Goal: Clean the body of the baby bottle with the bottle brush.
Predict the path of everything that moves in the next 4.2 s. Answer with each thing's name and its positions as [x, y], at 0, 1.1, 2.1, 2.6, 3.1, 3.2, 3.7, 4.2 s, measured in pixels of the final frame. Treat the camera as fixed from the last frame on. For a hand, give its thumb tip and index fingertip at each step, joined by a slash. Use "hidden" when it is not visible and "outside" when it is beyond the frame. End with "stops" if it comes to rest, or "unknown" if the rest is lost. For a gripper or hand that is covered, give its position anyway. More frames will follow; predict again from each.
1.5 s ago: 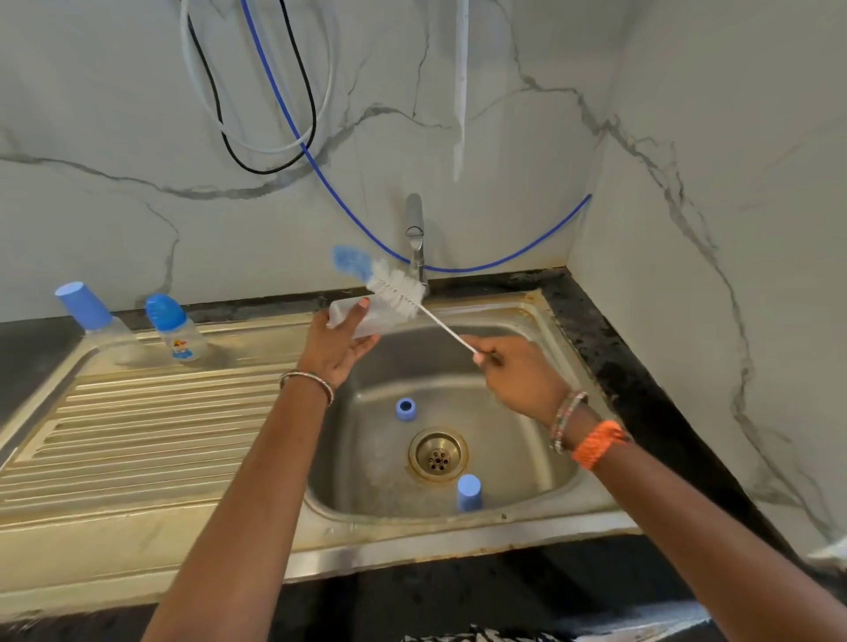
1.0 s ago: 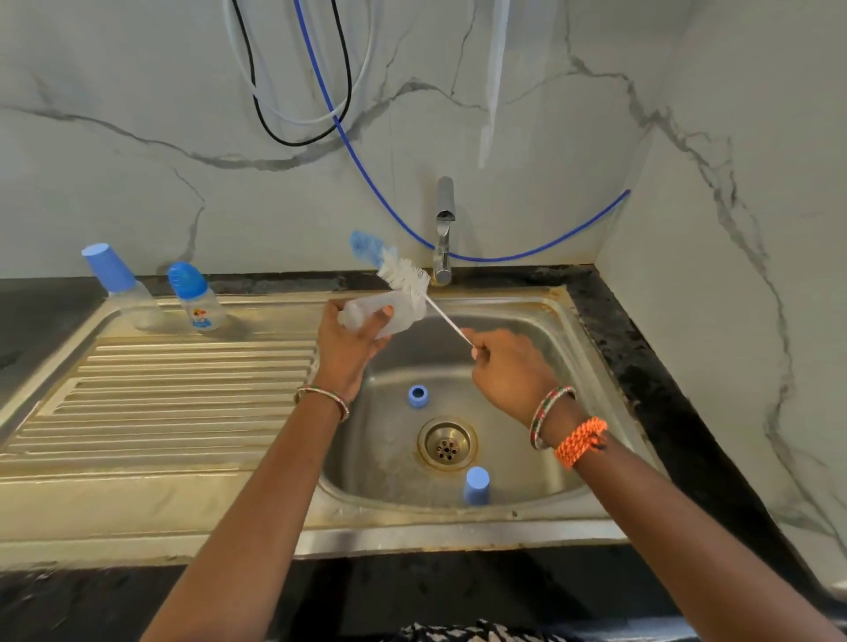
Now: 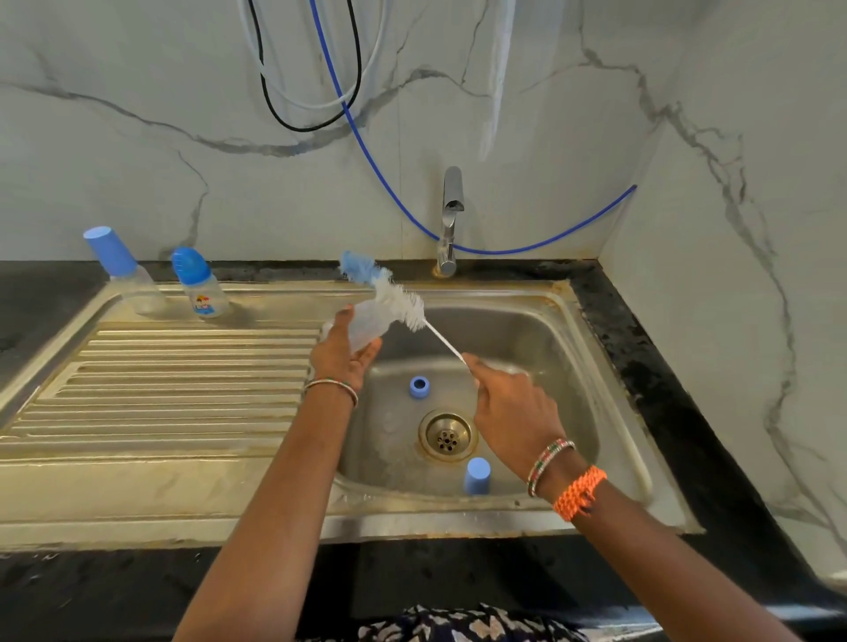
clear baby bottle body: [365, 323] [383, 323] [406, 303] [404, 284] [398, 291] [408, 294] [434, 282] [412, 291]
blue and white bottle brush: [406, 308] [408, 301] [416, 266] [415, 251] [465, 297] [473, 297] [469, 304] [459, 314]
left hand: [354, 308]/[348, 321] [382, 317]/[362, 320] [418, 321]/[392, 288] [414, 285]/[388, 269] [391, 270]/[377, 282] [401, 275]/[387, 286] [422, 269]/[418, 275] [395, 281]/[411, 278]
right hand: [486, 383]/[461, 342] [484, 376]/[459, 338] [484, 321]/[465, 326] [481, 319]/[462, 309] [545, 377]/[524, 347] [558, 373]/[536, 352] [505, 385]/[473, 376] [515, 386]/[479, 380]

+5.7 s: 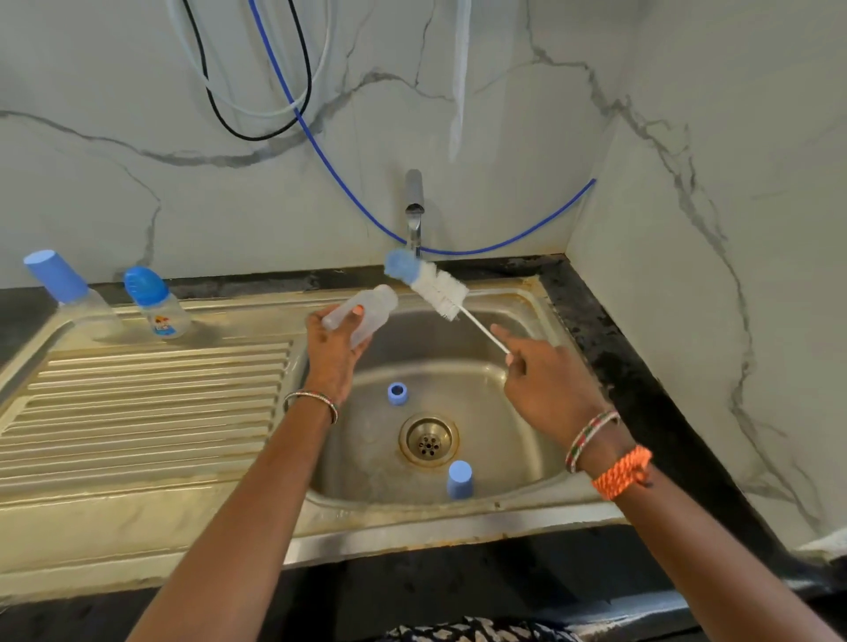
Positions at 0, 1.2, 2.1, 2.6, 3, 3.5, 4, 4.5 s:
clear baby bottle body: [364, 314] [356, 349] [356, 359] [374, 358] [394, 360] [390, 351] [374, 336] [359, 345]
blue and white bottle brush: [443, 293] [385, 319] [400, 341] [418, 337] [422, 332] [408, 318] [388, 306] [373, 309]
left hand: [358, 309]/[340, 311] [349, 331]/[347, 334] [351, 345]/[336, 346] [389, 355]/[367, 340] [404, 362]/[384, 342] [403, 349]/[382, 331] [373, 322]/[354, 317] [349, 324]/[337, 330]
right hand: [513, 349]/[488, 311] [440, 368]/[426, 344] [468, 403]/[436, 357] [486, 392]/[458, 346] [482, 383]/[460, 353] [465, 371]/[447, 337] [455, 382]/[428, 317] [445, 397]/[415, 330]

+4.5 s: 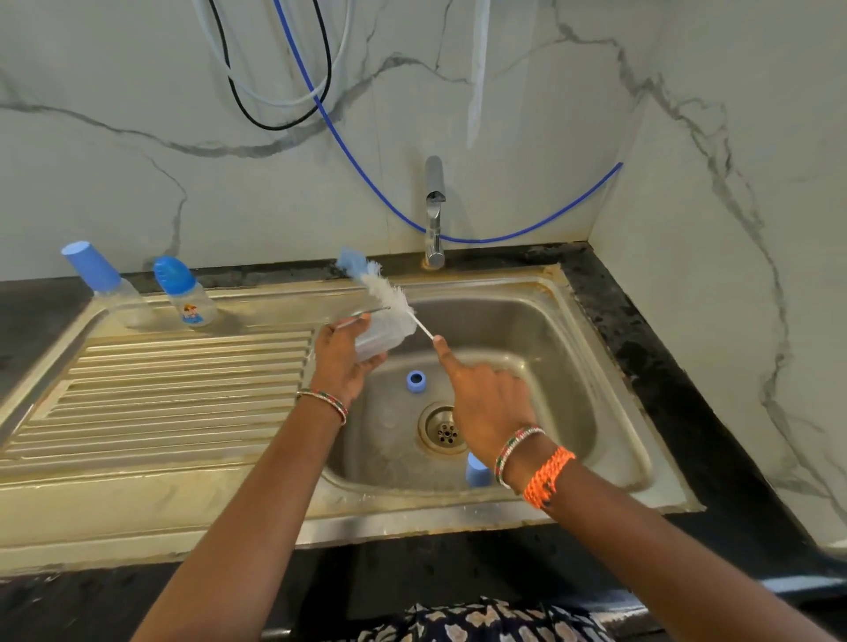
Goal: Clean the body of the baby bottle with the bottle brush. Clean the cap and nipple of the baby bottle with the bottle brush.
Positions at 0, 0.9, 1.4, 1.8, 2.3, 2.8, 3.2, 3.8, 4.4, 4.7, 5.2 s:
clear baby bottle body: [380, 334] [364, 321] [389, 343] [385, 361] [485, 351] [460, 378] [434, 412] [397, 459] stops
blue and white bottle brush: [393, 298] [436, 312] [421, 311] [523, 321] [610, 326] stops
blue bottle nipple ring: [417, 381] [417, 381] [417, 381] [417, 381] [417, 381] [417, 381] [417, 381] [410, 381] [420, 372] [467, 378] [487, 358]
left hand: [370, 313]/[358, 319] [357, 327]/[378, 321] [362, 340]/[389, 348] [368, 359]/[379, 358] [471, 350]/[479, 357] [435, 366]/[450, 369] [328, 370]/[326, 360] [349, 353]/[356, 345] [402, 370]/[419, 365] [455, 376]/[476, 377] [480, 346]/[492, 354]
right hand: [466, 386]/[436, 319] [503, 392]/[483, 364] [477, 394]/[455, 365] [591, 398]/[578, 403] [668, 411]/[653, 409] [462, 358]/[467, 344] [394, 461]/[384, 446] [415, 384]/[405, 378] [421, 386]/[427, 372] [472, 399]/[466, 366] [658, 377]/[657, 382]

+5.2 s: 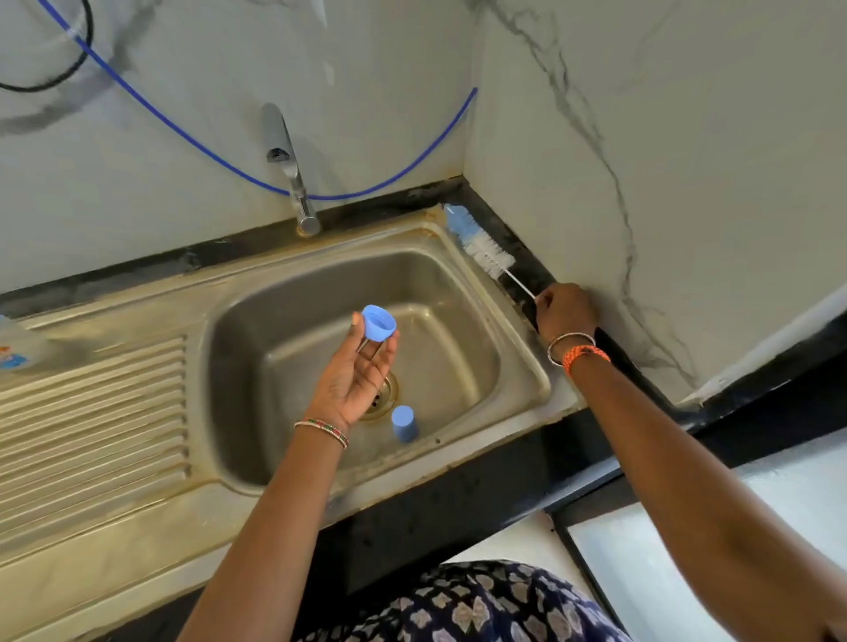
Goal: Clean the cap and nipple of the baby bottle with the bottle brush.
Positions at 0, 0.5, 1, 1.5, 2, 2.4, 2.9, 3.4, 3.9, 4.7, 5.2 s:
blue and white bottle brush: [492, 257] [424, 271] [385, 306] [364, 295] [336, 297] [302, 300] [310, 298] [296, 289] [306, 298] [325, 263] [301, 295]
blue bottle nipple ring: [379, 323] [343, 318] [254, 297] [267, 293] [236, 294] [208, 307] [195, 297] [168, 283] [215, 286] [150, 304] [175, 282]
left hand: [369, 313]/[385, 317] [324, 305]/[348, 315] [229, 282]/[269, 293] [258, 273]/[275, 291] [226, 282]/[247, 284] [187, 287]/[218, 292] [171, 286]/[203, 286] [155, 262]/[164, 268] [190, 274]/[220, 281] [123, 292]/[144, 302] [162, 266]/[196, 276]
right hand: [541, 298]/[542, 302] [493, 305]/[492, 305] [478, 308]/[469, 314] [462, 290]/[439, 288] [415, 316]/[445, 321] [442, 291]/[445, 294] [435, 287]/[462, 327] [433, 309]/[443, 307] [452, 319]/[459, 324] [460, 277]/[453, 275] [461, 296]/[450, 297]

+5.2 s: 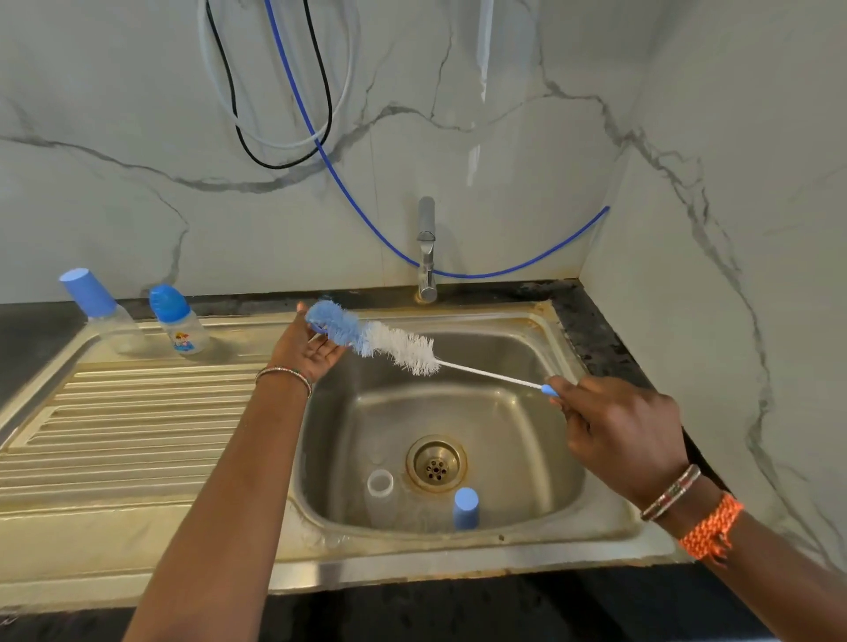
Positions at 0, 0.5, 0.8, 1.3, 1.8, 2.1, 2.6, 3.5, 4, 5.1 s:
blue and white bottle brush: [412, 352] [419, 360] [436, 347] [424, 364] [425, 346] [419, 346] [407, 362] [394, 375] [398, 368] [404, 364]
blue bottle nipple ring: [319, 316] [338, 318] [344, 325] [350, 331] [337, 323] [329, 322] [323, 330] [325, 340] [326, 338] [328, 345]
left hand: [314, 303]/[334, 316] [322, 302]/[344, 315] [335, 308]/[347, 321] [338, 314]/[354, 323] [324, 310]/[348, 313] [321, 300]/[346, 307] [311, 307]/[341, 317] [311, 318]/[343, 323] [315, 315]/[343, 320] [328, 317]/[349, 328]
right hand: [563, 391]/[550, 389] [553, 413]/[543, 438] [592, 373]/[574, 362] [565, 403]/[565, 406] [552, 400]/[546, 403] [561, 406]/[543, 403] [560, 427]/[537, 402] [521, 434]/[520, 462] [519, 414]/[518, 434] [522, 403]/[537, 407]

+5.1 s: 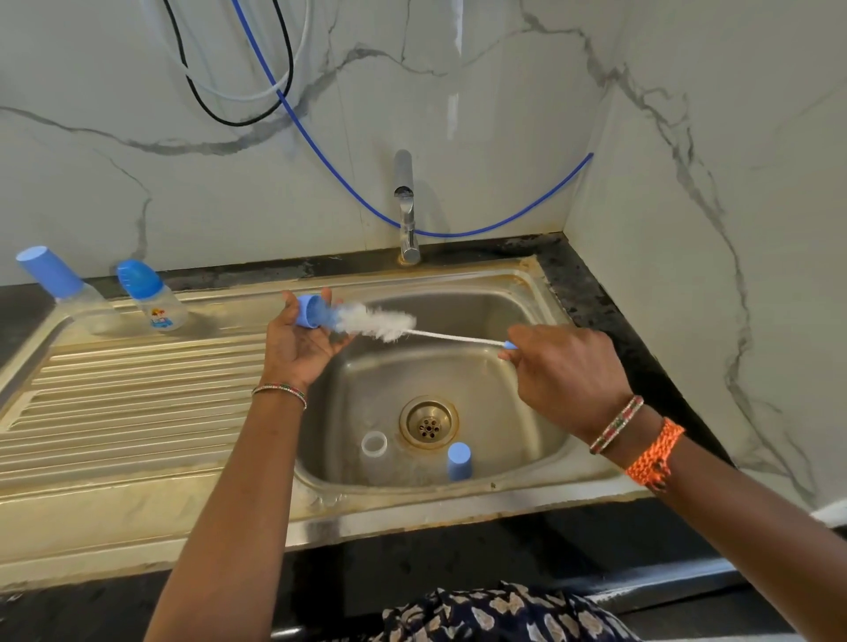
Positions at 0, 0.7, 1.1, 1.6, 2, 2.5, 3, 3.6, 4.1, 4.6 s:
blue and white bottle brush: [388, 324] [386, 320] [378, 329] [391, 324] [378, 333] [378, 309] [368, 328] [393, 320] stops
blue bottle nipple ring: [310, 311] [307, 296] [295, 299] [291, 293] [304, 299] [327, 302] [295, 300] [274, 295] [294, 309] [323, 306]
left hand: [306, 282]/[330, 292] [298, 273]/[331, 274] [275, 274]/[303, 280] [279, 257]/[304, 274] [286, 276]/[326, 286] [317, 280]/[342, 287] [273, 273]/[298, 283] [245, 272]/[287, 282] [278, 289]/[321, 296] [310, 282]/[343, 293]
right hand: [508, 356]/[523, 359] [513, 367]/[506, 404] [546, 359]/[528, 351] [506, 373]/[523, 361] [512, 383]/[512, 406] [517, 341]/[510, 338] [492, 368]/[487, 378] [565, 351]/[536, 333] [563, 345]/[529, 326] [553, 349]/[533, 339]

